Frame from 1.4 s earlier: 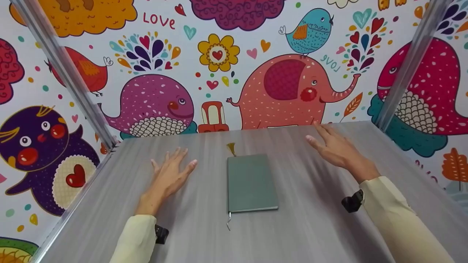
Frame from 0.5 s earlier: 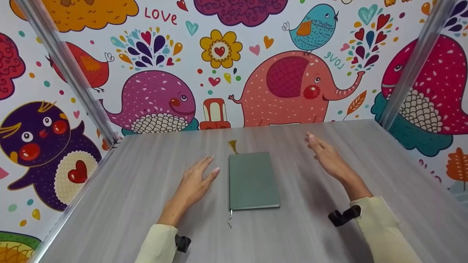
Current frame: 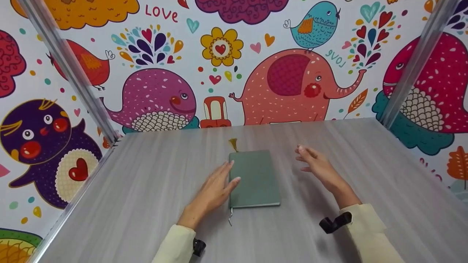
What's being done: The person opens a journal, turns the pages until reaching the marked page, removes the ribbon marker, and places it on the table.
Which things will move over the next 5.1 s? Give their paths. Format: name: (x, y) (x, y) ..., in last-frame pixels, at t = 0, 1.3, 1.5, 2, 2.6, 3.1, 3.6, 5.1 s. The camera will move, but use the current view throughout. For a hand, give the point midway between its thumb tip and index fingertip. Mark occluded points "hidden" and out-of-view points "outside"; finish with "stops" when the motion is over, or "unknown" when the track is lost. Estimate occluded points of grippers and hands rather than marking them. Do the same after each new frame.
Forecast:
left hand: (236, 174) (256, 191) stops
right hand: (298, 150) (276, 183) (274, 185) (275, 188) (275, 186) (275, 179) (269, 170) (237, 187)

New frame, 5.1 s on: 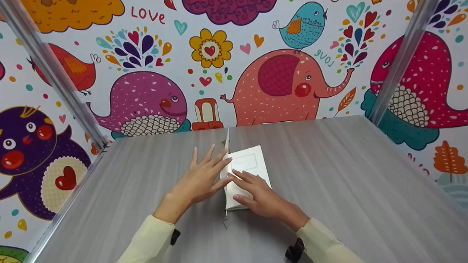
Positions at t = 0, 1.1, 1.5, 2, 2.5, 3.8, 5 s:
green hardcover journal: (241, 175) (229, 176) (226, 177) stops
left hand: (232, 173) (203, 183) (205, 189) (207, 195) (227, 196) unknown
right hand: (231, 189) (247, 192) (250, 192) unknown

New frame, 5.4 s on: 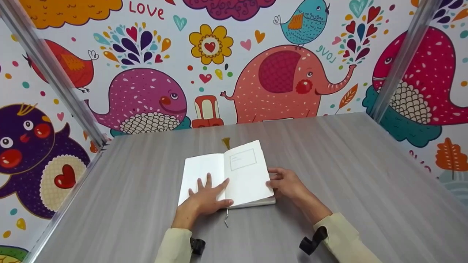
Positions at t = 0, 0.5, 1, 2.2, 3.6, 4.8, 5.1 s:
right hand: (266, 181) (267, 181) (265, 178) (249, 165) (216, 190) (215, 212) (220, 217)

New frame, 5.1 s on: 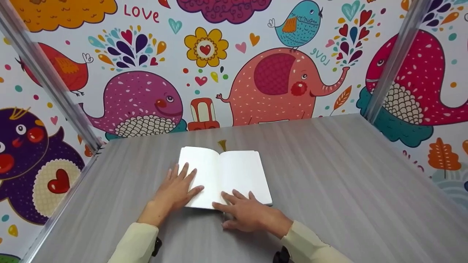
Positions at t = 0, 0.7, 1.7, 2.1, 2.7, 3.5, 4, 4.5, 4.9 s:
left hand: (198, 182) (203, 189) (218, 196) unknown
right hand: (217, 219) (232, 215) (243, 205) (246, 202) (250, 191) (260, 179) stops

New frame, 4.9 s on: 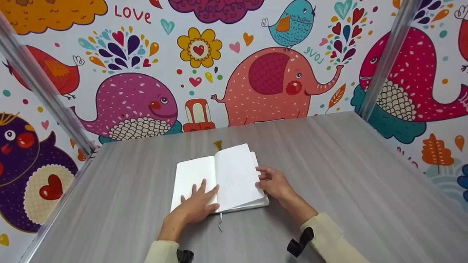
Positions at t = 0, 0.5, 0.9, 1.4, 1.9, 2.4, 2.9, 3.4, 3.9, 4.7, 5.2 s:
right hand: (255, 181) (255, 179) (253, 179) (249, 177) (243, 174) (225, 174) (208, 187) (199, 197) (196, 207) (212, 229) (223, 223)

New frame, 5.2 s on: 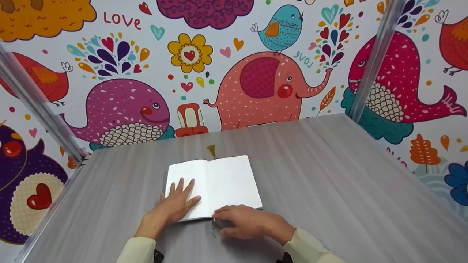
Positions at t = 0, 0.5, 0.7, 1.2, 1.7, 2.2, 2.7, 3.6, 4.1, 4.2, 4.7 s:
left hand: (197, 192) (199, 195) (198, 195) (198, 197) (208, 204) (207, 200) (199, 197) (204, 196) (208, 198) (208, 198) (212, 201)
right hand: (216, 228) (226, 220) (228, 217) (243, 213) (244, 204) (244, 203) (245, 203) (245, 203) (245, 200) (245, 200) (246, 192)

